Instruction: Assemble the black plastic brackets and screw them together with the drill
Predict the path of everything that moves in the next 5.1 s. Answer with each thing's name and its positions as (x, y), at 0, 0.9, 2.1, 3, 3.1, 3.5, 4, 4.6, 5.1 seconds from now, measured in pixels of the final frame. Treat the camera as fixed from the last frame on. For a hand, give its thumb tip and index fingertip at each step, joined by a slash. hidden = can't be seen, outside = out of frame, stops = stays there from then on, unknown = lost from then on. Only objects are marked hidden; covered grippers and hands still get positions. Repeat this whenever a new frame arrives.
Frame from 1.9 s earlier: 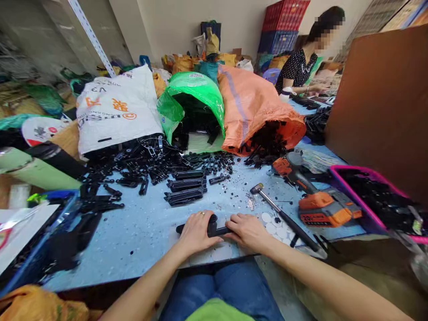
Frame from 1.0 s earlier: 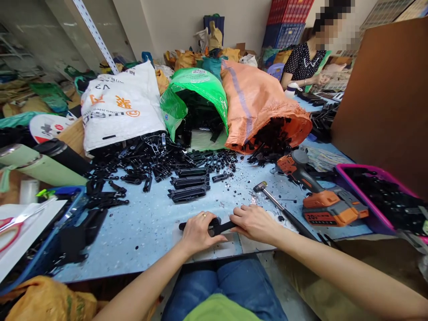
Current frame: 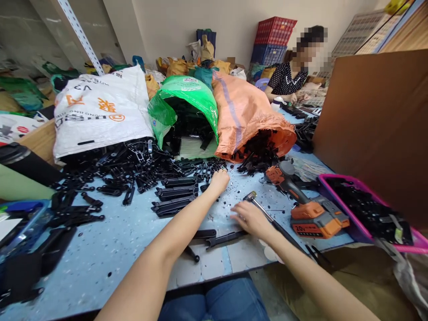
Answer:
black hinged plastic bracket: (199, 235) (193, 236) (195, 236) (197, 236) (198, 237) (195, 236) (201, 234) (200, 286) (178, 215)
black plastic channel piece: (227, 238) (227, 238) (227, 238) (227, 238) (227, 238) (230, 246) (225, 240) hidden hidden
left hand: (227, 177)/(230, 178) (167, 239)/(173, 232) (173, 240)/(180, 230) (186, 250)/(184, 260) (186, 249)/(185, 258) (192, 252)/(191, 247) (207, 252)/(209, 230) (166, 309)/(202, 264) (181, 221)/(180, 203)
right hand: (233, 216)/(231, 212) (219, 211)/(218, 209) (215, 231)/(215, 235) (177, 244)/(170, 235) (177, 244)/(170, 234) (204, 254)/(197, 232) (221, 249)/(227, 230) (202, 244)/(183, 237) (198, 145)/(207, 142)

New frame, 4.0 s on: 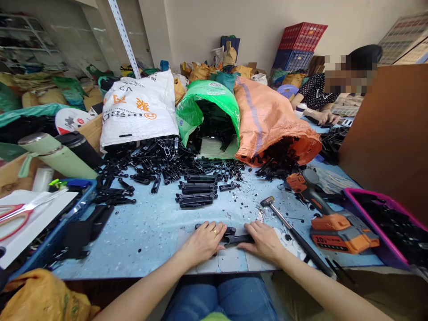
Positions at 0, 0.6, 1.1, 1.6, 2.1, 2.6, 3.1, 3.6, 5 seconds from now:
black hinged plastic bracket: (218, 231) (222, 272) (198, 208) (193, 212) stops
black hinged plastic bracket: hidden hidden hidden hidden (235, 232) (227, 224) (218, 225) (218, 233) (209, 240)
black ball-tipped arm: hidden hidden hidden hidden (201, 227) (210, 231) (208, 230) (208, 239) hidden
left hand: (226, 247)/(229, 227) (201, 283)/(226, 254) (202, 215)/(203, 198) (155, 188)/(150, 187) (202, 232)/(206, 225) (215, 229)/(218, 216) (209, 222)/(213, 209) (203, 228)/(199, 215) (234, 259)/(227, 232)
right hand: (239, 247)/(244, 231) (227, 236)/(209, 228) (219, 147)/(228, 145) unknown

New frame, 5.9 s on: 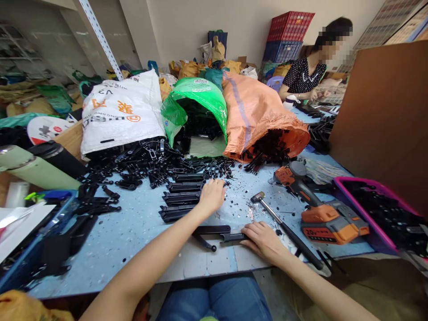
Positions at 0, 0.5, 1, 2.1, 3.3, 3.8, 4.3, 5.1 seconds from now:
black hinged plastic bracket: (211, 230) (211, 230) (211, 230) (211, 231) (215, 232) (226, 256) (203, 246) (188, 234)
black plastic channel piece: (238, 237) (243, 240) (243, 240) (243, 240) (243, 240) (239, 267) hidden hidden
orange and gray cordless drill: (302, 188) (302, 188) (302, 188) (302, 188) (302, 188) (302, 188) (302, 188) (252, 173)
left hand: (225, 192)/(226, 187) (227, 181)/(229, 179) (181, 228)/(188, 224) (191, 233)/(196, 230) (200, 248)/(197, 252) (219, 254)/(211, 253) (199, 277)/(196, 233) (202, 193)/(193, 181)
right hand: (242, 243)/(242, 235) (247, 185)/(246, 181) (239, 175)/(236, 172) (233, 237)/(225, 230) (195, 241)/(188, 228) (243, 264)/(251, 264) (217, 225)/(222, 208) unknown

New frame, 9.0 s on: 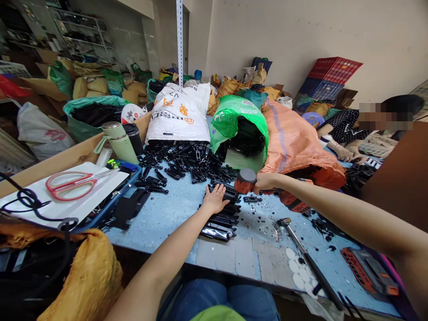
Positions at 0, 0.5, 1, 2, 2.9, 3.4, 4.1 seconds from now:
orange and gray cordless drill: (265, 184) (263, 192) (265, 204) (294, 244) (337, 232) (331, 225) (331, 225)
bunch of assembled black brackets: (221, 212) (221, 212) (221, 212) (221, 212) (221, 212) (218, 209) (220, 223)
left hand: (229, 200)/(226, 188) (238, 222)/(230, 204) (235, 243)/(228, 214) (231, 240)/(227, 214) (201, 230)/(198, 226) (216, 241)/(210, 235) (220, 222)/(219, 222)
right hand: (256, 195)/(257, 194) (255, 204)/(254, 203) (257, 219)/(256, 216) (280, 251)/(274, 241) (309, 207)/(314, 200) (232, 190)/(227, 185) (222, 209)/(222, 196)

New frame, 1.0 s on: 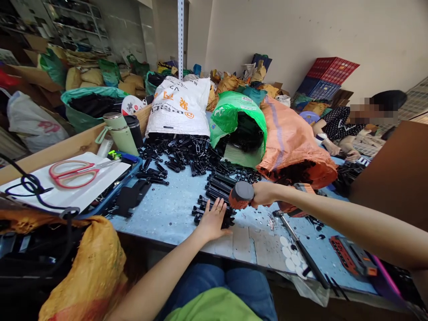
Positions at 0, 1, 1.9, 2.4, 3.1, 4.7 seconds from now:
black hinged plastic bracket: hidden hidden (211, 220) (216, 219) (217, 227) hidden
orange and gray cordless drill: (262, 195) (289, 231) (329, 221) (323, 215) stops
bunch of assembled black brackets: (215, 202) (215, 202) (215, 202) (217, 200) (219, 213) outside
left hand: (234, 230)/(227, 204) (230, 227)/(226, 204) (202, 218)/(198, 214) (217, 227)/(210, 222) (220, 210)/(219, 211) outside
right hand: (255, 207)/(254, 205) (275, 236)/(270, 228) (303, 198)/(307, 192) (231, 182)/(226, 178) (222, 200)/(221, 188) (18, 312)/(56, 252)

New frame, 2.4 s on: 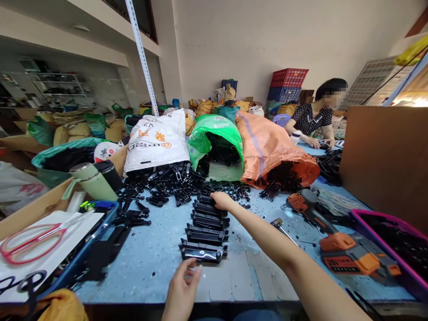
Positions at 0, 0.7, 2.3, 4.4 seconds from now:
black hinged plastic bracket: (201, 254) (204, 266) hidden hidden
bunch of assembled black brackets: (207, 227) (208, 244) outside hidden
left hand: (202, 266)/(197, 260) (203, 243)/(205, 243) outside (152, 202)/(146, 205)
right hand: (217, 204)/(212, 200) (208, 227)/(208, 213) outside (227, 237)/(227, 242)

